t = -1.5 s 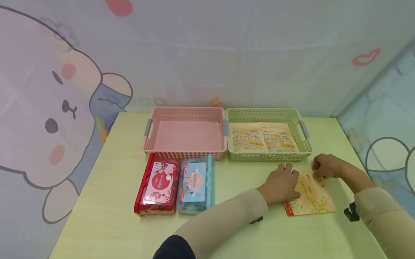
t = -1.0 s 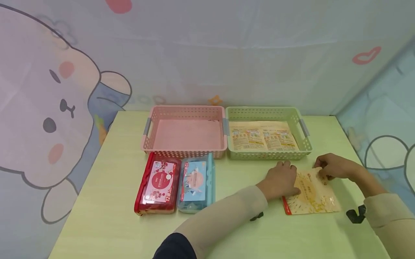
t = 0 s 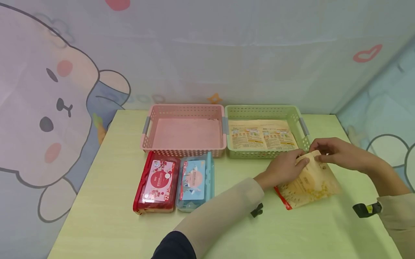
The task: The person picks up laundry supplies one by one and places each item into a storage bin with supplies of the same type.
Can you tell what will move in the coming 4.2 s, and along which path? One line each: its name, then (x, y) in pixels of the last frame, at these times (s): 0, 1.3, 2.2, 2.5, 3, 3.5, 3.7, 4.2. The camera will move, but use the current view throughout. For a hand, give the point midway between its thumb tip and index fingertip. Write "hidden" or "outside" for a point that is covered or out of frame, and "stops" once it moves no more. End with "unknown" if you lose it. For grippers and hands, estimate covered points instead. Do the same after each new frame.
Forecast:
yellow pouch with red bottom stripe: (307, 182) (305, 149) (302, 142) (301, 138) (300, 131) (303, 127) (303, 125) (302, 115)
left hand: (301, 155) (290, 132) (284, 124) (281, 119) (276, 117) (274, 125) (272, 125) (271, 118)
right hand: (304, 155) (312, 148) (308, 153) (308, 147) (312, 137) (315, 129) (314, 126) (315, 116)

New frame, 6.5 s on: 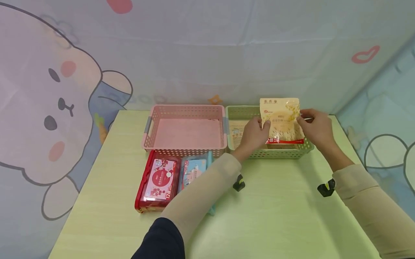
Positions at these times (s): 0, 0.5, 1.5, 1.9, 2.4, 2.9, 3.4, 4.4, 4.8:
yellow pouch with red bottom stripe: (282, 121) (280, 125) (278, 129) (277, 130) (275, 133) stops
left hand: (260, 121) (261, 124) (261, 129) (262, 138) (262, 143) (262, 141) (261, 139) (262, 140) (263, 143)
right hand: (291, 116) (289, 121) (287, 126) (284, 129) (282, 132) stops

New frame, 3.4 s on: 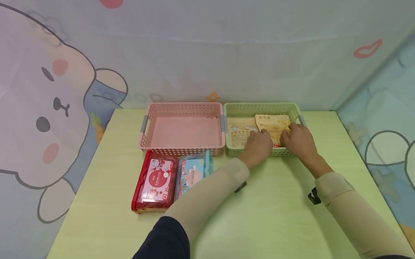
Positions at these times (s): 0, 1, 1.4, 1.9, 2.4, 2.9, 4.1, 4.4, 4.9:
clear box with light blue lid: (193, 176) (193, 176) (193, 176) (193, 176) (193, 176) (193, 176) (193, 176) (193, 176) (194, 185)
left hand: (260, 137) (261, 138) (262, 141) (262, 139) (266, 138) (262, 130) (213, 151) (208, 154) (210, 158)
right hand: (281, 130) (279, 131) (279, 131) (279, 132) (278, 129) (266, 130) (234, 155) (227, 160) (219, 163)

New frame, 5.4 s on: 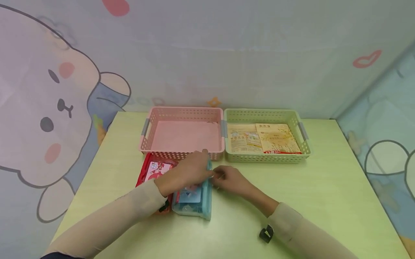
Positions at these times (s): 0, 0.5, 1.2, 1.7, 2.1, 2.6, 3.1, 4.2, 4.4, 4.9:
clear box with light blue lid: (193, 190) (196, 190) (205, 186) (207, 189) stops
left hand: (209, 166) (207, 163) (201, 160) (197, 164) stops
right hand: (210, 174) (212, 173) (218, 178) stops

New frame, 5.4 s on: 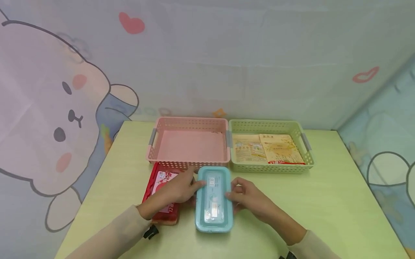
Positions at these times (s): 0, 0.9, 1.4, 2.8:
clear box with light blue lid: (214, 199) (214, 193) (217, 177) (214, 126)
left hand: (202, 174) (203, 175) (207, 161) (201, 119)
right hand: (225, 190) (225, 185) (229, 171) (223, 124)

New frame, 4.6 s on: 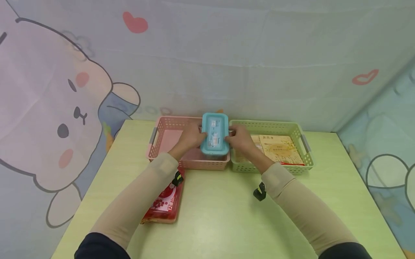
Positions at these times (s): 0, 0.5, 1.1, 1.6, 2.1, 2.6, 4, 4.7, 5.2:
left hand: (204, 129) (205, 131) (205, 132) (205, 131) (204, 131) (205, 130) (184, 135) (166, 150) (160, 157)
right hand: (224, 133) (225, 134) (223, 138) (223, 139) (222, 138) (223, 135) (198, 144) (182, 155) (173, 166)

